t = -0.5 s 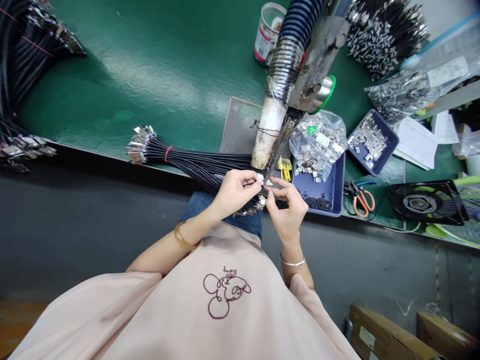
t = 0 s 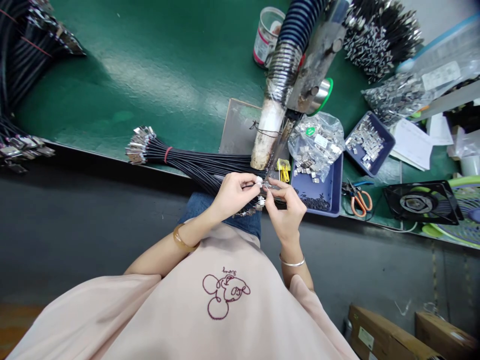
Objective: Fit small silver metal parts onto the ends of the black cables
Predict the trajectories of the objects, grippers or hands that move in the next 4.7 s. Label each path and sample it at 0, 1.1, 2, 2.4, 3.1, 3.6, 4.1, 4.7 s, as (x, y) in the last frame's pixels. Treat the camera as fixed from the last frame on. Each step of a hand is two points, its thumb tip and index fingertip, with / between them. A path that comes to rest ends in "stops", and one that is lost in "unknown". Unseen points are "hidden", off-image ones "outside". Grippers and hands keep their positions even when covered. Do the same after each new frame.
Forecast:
black cable with silver connector: (257, 181) (254, 196) (254, 186) (253, 187) (254, 189) (256, 182) (258, 179) (256, 200)
left hand: (260, 187)/(259, 193) (257, 201)/(253, 207) (258, 193)/(255, 196) (258, 195)/(254, 197) (260, 194)/(257, 198) (261, 188)/(258, 193) (263, 184)/(261, 188) (256, 204)/(255, 210)
right hand: (269, 193)/(269, 196) (265, 202)/(263, 203) (288, 191)/(287, 191) (270, 188)/(265, 197) (286, 193)/(285, 190) (268, 192)/(269, 197) (269, 188)/(269, 193) (299, 201)/(301, 197)

